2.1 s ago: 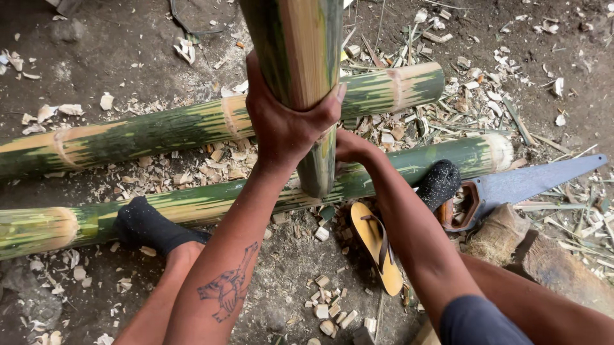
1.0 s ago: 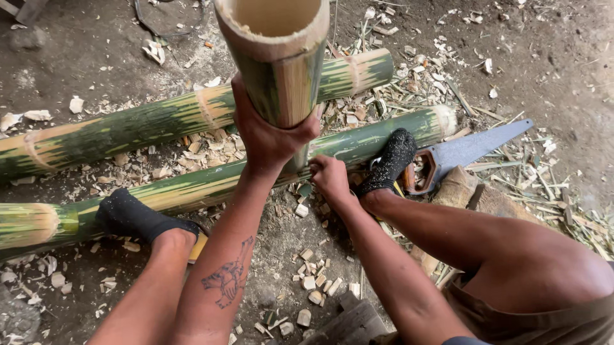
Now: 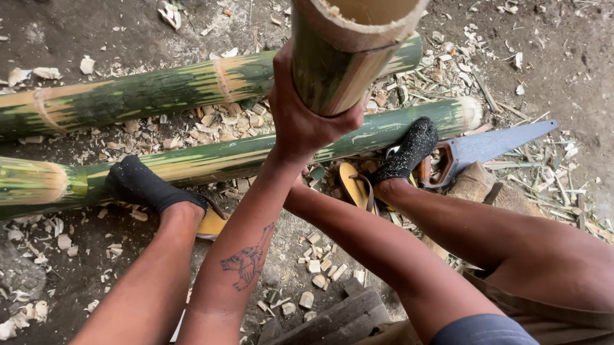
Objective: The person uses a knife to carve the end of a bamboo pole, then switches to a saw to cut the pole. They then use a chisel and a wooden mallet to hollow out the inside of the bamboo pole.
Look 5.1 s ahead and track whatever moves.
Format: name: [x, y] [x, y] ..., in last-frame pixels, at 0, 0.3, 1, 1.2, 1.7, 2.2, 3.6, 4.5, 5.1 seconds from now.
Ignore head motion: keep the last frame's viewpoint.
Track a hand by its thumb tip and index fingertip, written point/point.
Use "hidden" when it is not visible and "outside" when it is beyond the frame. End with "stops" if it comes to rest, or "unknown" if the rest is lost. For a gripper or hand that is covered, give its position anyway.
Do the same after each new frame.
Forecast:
short green bamboo pole with a shaved strip: [331, 77] [340, 77] [350, 88] [342, 109] [327, 163] [312, 168] [177, 138] [286, 201] [438, 162]
small dark blue marking pen: hidden hidden hidden hidden hidden hidden [341, 97] [429, 152] [459, 126]
left hand: [362, 100]/[306, 41] [364, 109]/[309, 45] [368, 154]/[312, 74] [358, 166]/[308, 92] [353, 182]/[312, 117] [356, 180]/[316, 118] [253, 153]/[133, 86] [368, 228]/[214, 146] [496, 192]/[367, 122]
right hand: [256, 173]/[255, 168] [273, 169]/[273, 160] [331, 173]/[329, 171] [313, 162]/[311, 162] [307, 162]/[305, 161] [325, 154]/[325, 152] [350, 96]/[345, 117] [452, 175]/[447, 160] [469, 164]/[449, 129]

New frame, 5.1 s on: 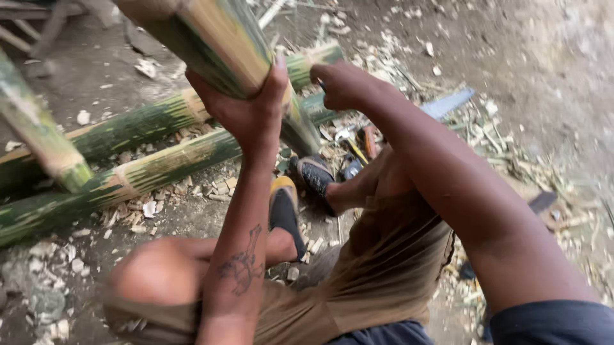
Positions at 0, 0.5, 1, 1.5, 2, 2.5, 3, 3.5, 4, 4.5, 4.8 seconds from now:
short green bamboo pole with a shaved strip: [245, 62] [351, 71] [445, 79] [516, 85] [496, 92] [497, 91] [482, 93] [469, 91] [478, 98] [480, 98] [488, 99]
broad machete with a dark, teal-banded handle: [542, 202] [542, 202] [542, 202] [542, 202] [509, 237] [491, 198] [477, 186] [489, 183] [495, 173] [502, 183] [488, 175]
small dark blue marking pen: [321, 84] [537, 112] [594, 167] [458, 235] [445, 229] hidden hidden hidden hidden hidden hidden
right hand: [333, 104]/[315, 87] [540, 126]/[531, 99] [591, 182]/[596, 159] [457, 239]/[460, 241] [476, 248]/[501, 260] [471, 217]/[477, 221] [463, 207]/[468, 210] [476, 199]/[479, 202] [480, 193]/[481, 197] [479, 200]/[480, 204] [472, 195]/[474, 196]

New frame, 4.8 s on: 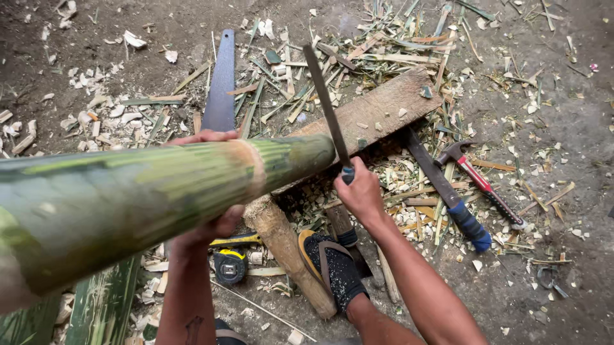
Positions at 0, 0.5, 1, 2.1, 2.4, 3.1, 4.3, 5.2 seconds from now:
short green bamboo pole with a shaved strip: [197, 187] [187, 194] [181, 157] [202, 185] [199, 186] [187, 197] [181, 179] [200, 194]
broad machete with a dark, teal-banded handle: [333, 123] [330, 136] [335, 143] [358, 111] [338, 142] [354, 104] [339, 137] [364, 108]
left hand: [241, 204]/[189, 141] [228, 211]/[184, 144] [215, 162]/[166, 141] [244, 179]/[179, 159] [241, 184]/[182, 152] [236, 202]/[196, 157] [212, 202]/[171, 151] [243, 202]/[184, 165]
right hand: [340, 173]/[344, 169] [341, 185]/[346, 183] [340, 190]/[348, 188] [341, 183]/[347, 184] [336, 183]/[341, 185] [342, 186]/[348, 188] [345, 189]/[350, 192] [351, 191]/[356, 191]

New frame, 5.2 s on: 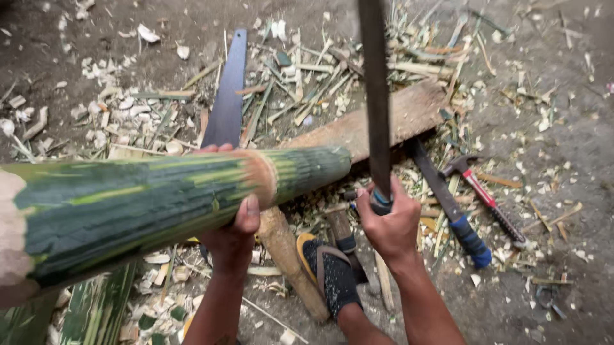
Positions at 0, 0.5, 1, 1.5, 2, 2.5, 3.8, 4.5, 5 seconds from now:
short green bamboo pole with a shaved strip: [206, 192] [208, 198] [199, 175] [205, 192] [200, 192] [201, 194] [210, 198] [208, 187] [210, 183]
broad machete with a dark, teal-banded handle: [378, 115] [371, 127] [351, 151] [356, 130] [351, 135] [354, 137] [359, 133] [355, 134] [357, 143]
left hand: [248, 203]/[193, 162] [251, 206]/[205, 160] [237, 188]/[190, 156] [250, 197]/[202, 157] [240, 197]/[188, 162] [240, 196]/[187, 163] [263, 216]/[216, 159] [255, 203]/[212, 147] [249, 196]/[221, 151]
right hand: [360, 197]/[365, 198] [362, 200]/[369, 200] [353, 200]/[356, 201] [354, 189]/[359, 188] [350, 190]/[354, 194] [350, 192]/[354, 195] [353, 193]/[359, 195] [354, 191]/[359, 191] [351, 196]/[356, 198]

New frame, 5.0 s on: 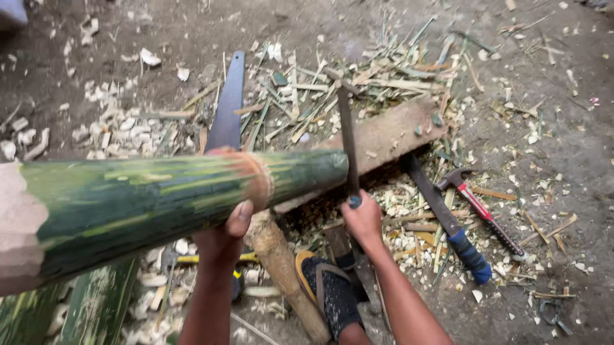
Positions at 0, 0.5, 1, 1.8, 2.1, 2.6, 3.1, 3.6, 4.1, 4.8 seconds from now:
short green bamboo pole with a shaved strip: [206, 194] [198, 201] [190, 198] [224, 211] [212, 195] [214, 146] [312, 133] [309, 139] [196, 149] [188, 196]
broad machete with a dark, teal-banded handle: [349, 149] [389, 110] [397, 116] [351, 142] [354, 143] [402, 143] [459, 177] [458, 170] [415, 142] [361, 121]
flat wooden chopping block: [369, 142] [369, 142] [369, 142] [369, 142] [369, 142] [369, 142] [364, 137] [356, 146] stops
left hand: [245, 205]/[215, 162] [237, 203]/[180, 168] [225, 198]/[173, 173] [268, 213]/[233, 167] [251, 205]/[210, 158] [224, 146]/[203, 124] [302, 202]/[293, 144] [315, 165]/[287, 142] [270, 160]/[232, 142] [270, 190]/[236, 167]
right hand: [345, 201]/[350, 202] [357, 198]/[362, 200] [357, 195]/[362, 198] [347, 198]/[351, 199] [351, 197]/[355, 199] [360, 184]/[372, 183] [396, 194]/[409, 194] [395, 192]/[408, 195] [368, 198]/[374, 198] [346, 203]/[352, 204]

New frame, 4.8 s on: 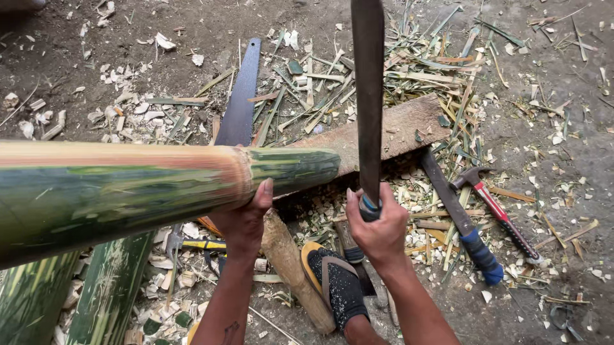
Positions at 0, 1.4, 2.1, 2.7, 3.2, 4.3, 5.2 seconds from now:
short green bamboo pole with a shaved strip: [187, 182] [192, 199] [207, 211] [208, 221] [195, 214] [219, 200] [197, 176]
broad machete with a dark, teal-banded handle: [369, 115] [382, 115] [343, 150] [341, 146] [346, 140] [367, 128] [344, 151]
left hand: [271, 181]/[237, 155] [278, 201]/[255, 157] [286, 209]/[254, 157] [277, 219]/[246, 160] [270, 211]/[238, 159] [290, 208]/[268, 157] [263, 177]/[214, 165]

